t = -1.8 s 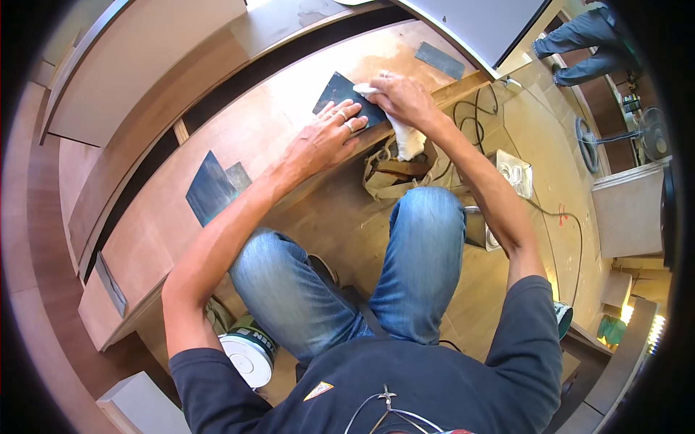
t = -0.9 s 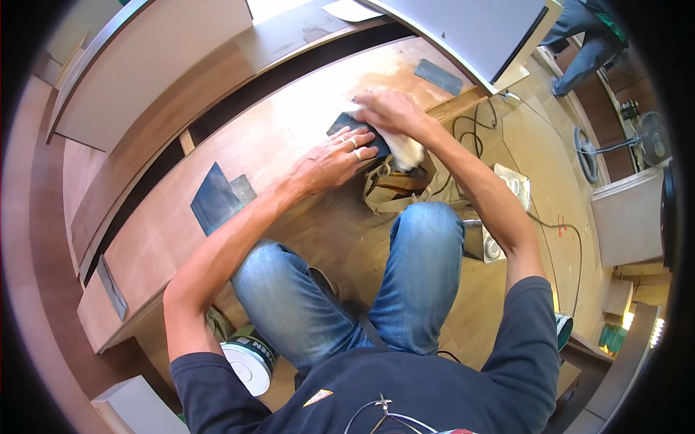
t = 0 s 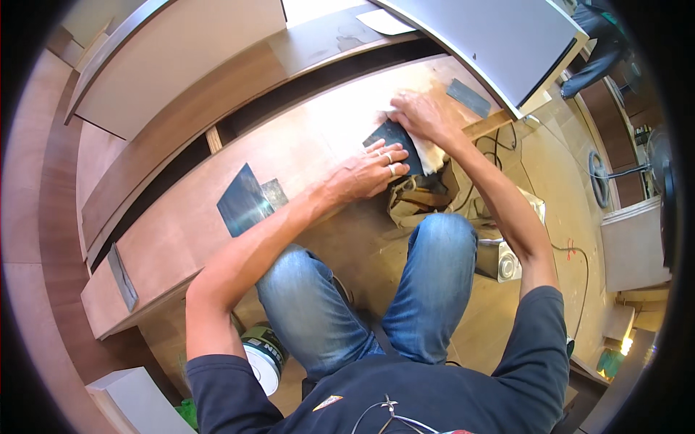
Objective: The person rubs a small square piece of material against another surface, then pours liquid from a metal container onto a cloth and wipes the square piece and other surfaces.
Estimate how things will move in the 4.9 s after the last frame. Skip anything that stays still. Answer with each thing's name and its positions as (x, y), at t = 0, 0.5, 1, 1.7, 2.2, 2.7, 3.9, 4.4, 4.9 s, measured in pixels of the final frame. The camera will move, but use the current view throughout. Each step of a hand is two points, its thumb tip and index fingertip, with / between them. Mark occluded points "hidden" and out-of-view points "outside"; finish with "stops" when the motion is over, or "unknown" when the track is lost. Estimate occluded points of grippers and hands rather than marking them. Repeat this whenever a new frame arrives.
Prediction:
dark blue square metal scraper: (395, 145) (391, 143) (402, 162) (386, 146) (391, 140) (399, 142) (377, 125) (391, 122) (377, 96)
white cloth rag: (425, 148) (420, 145) (410, 156) (409, 160) (416, 144) (452, 129) (487, 130) stops
gray folded sandpaper piece: (469, 98) (469, 98) (469, 98) (469, 98) (469, 98) (469, 98) (462, 94) (428, 128) hidden
left hand: (389, 178)/(405, 168) (387, 178)/(404, 169) (377, 188)/(402, 178) (370, 181)/(394, 168) (386, 181)/(407, 170) (383, 173)/(405, 164) (348, 123)/(363, 107) (366, 110)/(392, 97) (347, 103)/(382, 91)
right hand: (394, 112)/(396, 106) (392, 110)/(395, 103) (387, 118)/(392, 120) (385, 125)/(388, 123) (387, 110)/(393, 106) (427, 98)/(425, 86) (463, 103)/(470, 85) (432, 135)/(441, 129) (388, 158)/(374, 112)

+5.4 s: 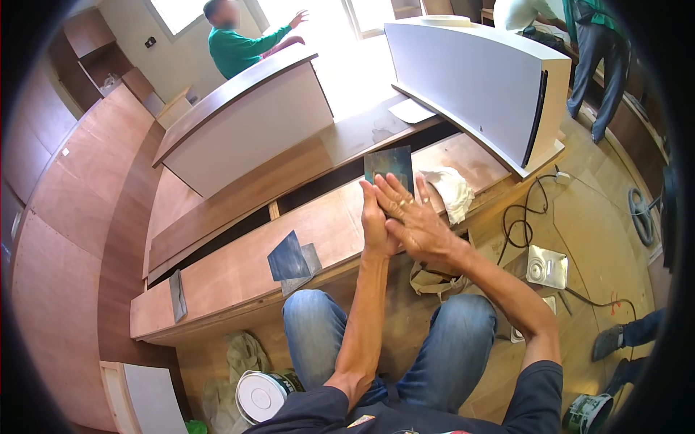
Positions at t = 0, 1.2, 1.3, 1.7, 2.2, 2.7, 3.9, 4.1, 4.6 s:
dark blue square metal scraper: (389, 171) (391, 183) (393, 186) (386, 184) (385, 186) (387, 187) (323, 159) (332, 170) (322, 181)
left hand: (373, 183)/(398, 163) (361, 193)/(386, 174) (363, 193)/(387, 175) (355, 194)/(381, 177) (353, 197)/(381, 181) (353, 198)/(382, 183) (303, 169)/(329, 147) (304, 172)/(332, 158) (299, 174)/(316, 161)
right hand: (395, 210)/(385, 175) (380, 205)/(370, 177) (382, 199)/(373, 171) (376, 225)/(363, 193) (374, 229)/(366, 196) (376, 224)/(367, 194) (321, 186)/(316, 152) (328, 185)/(324, 153) (325, 211)/(323, 176)

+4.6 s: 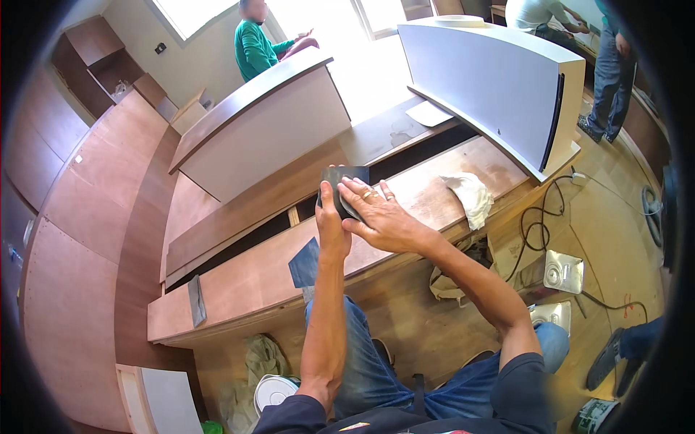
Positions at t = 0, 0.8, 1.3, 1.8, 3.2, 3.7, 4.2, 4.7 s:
dark blue square metal scraper: (344, 190) (377, 195) (387, 197) (381, 192) (363, 184) (357, 187) (353, 186) (346, 183)
left hand: (321, 183)/(337, 169) (311, 190)/(355, 170) (327, 190)/(374, 169) (311, 194)/(355, 167) (294, 196)/(345, 169) (292, 196)/(340, 173) (316, 188)/(340, 174) (321, 188)/(344, 173)
right hand: (348, 220)/(345, 184) (337, 210)/(337, 172) (347, 192)/(351, 157) (341, 200)/(339, 166) (333, 214)/(335, 172) (331, 223)/(330, 184) (332, 224)/(330, 189) (337, 212)/(337, 177)

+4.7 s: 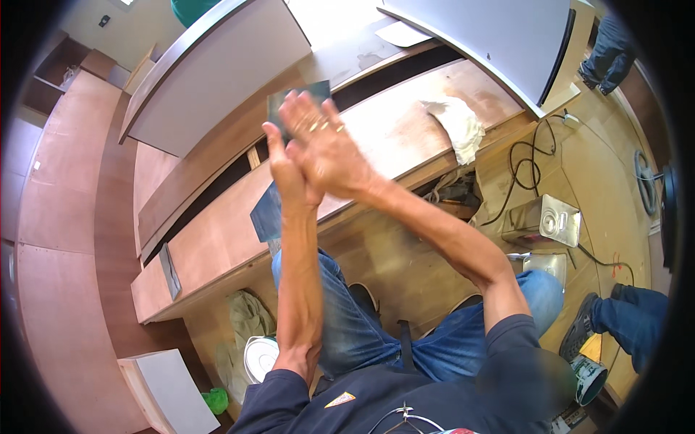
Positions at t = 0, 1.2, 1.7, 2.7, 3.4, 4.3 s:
dark blue square metal scraper: (300, 112) (349, 118) (327, 122) (324, 115) (321, 116) (317, 115)
gray folded sandpaper piece: hidden (382, 87) (321, 62) (287, 106) (272, 107) (264, 114)
left hand: (267, 123)/(297, 100) (332, 129)/(345, 112) (317, 122)/(317, 108) (265, 128)/(301, 100) (261, 134)/(286, 102) (252, 126)/(288, 100)
right hand: (291, 149)/(287, 106) (366, 97)/(359, 101) (341, 79)/(327, 49) (295, 141)/(289, 95) (281, 144)/(275, 99) (280, 144)/(272, 102)

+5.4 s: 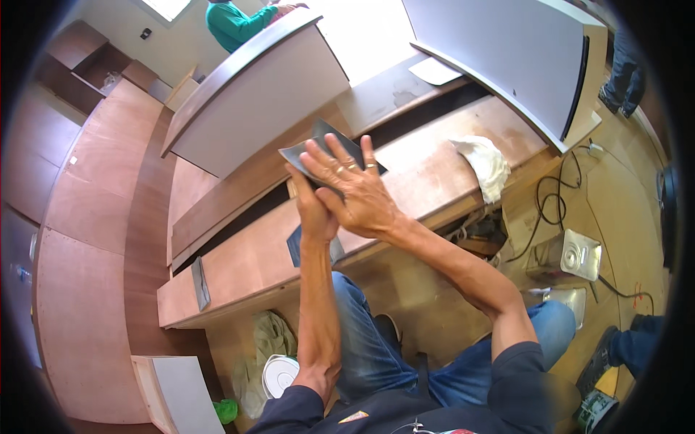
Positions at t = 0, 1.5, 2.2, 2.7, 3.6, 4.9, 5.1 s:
dark blue square metal scraper: (343, 156) (329, 160) (342, 147) (314, 154) (360, 160) (307, 151) (307, 151)
gray folded sandpaper piece: (306, 161) (287, 168) (309, 143) (332, 146) (385, 120) (324, 142) (315, 150)
left hand: (286, 166)/(318, 142) (260, 178)/(305, 140) (281, 164)/(318, 138) (280, 161)/(306, 139) (339, 155)/(337, 142) (288, 165)/(320, 139) (291, 160)/(322, 138)
right hand: (318, 188)/(309, 151) (300, 201)/(292, 158) (319, 179)/(312, 139) (334, 167)/(330, 141) (395, 111)/(382, 124) (325, 168)/(329, 124) (323, 176)/(322, 134)

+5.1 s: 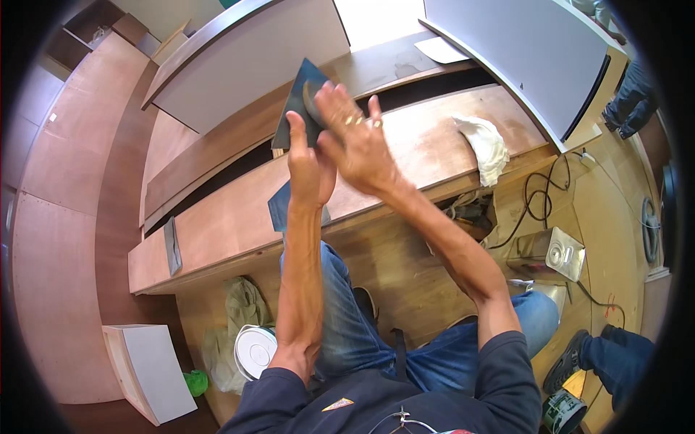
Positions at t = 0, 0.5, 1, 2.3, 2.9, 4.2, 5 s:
dark blue square metal scraper: (303, 106) (339, 104) (353, 107) (398, 143) (426, 171) (437, 168) (429, 175)
white cloth rag: (485, 146) (485, 146) (485, 146) (478, 155) (465, 155) (466, 161) (429, 172)
gray folded sandpaper piece: (316, 104) (313, 102) (328, 98) (510, 117) stops
left hand: (285, 114)/(321, 95) (298, 119)/(330, 98) (309, 119)/(341, 106) (392, 139)/(396, 137) (394, 179)/(385, 169) (408, 216)/(424, 186) (408, 217)/(422, 186)
right hand: (318, 135)/(322, 91) (319, 137)/(317, 94) (325, 135)/(328, 92) (462, 129)/(474, 109) (456, 118)/(458, 107) (458, 134)/(464, 127) (419, 143)/(427, 131)

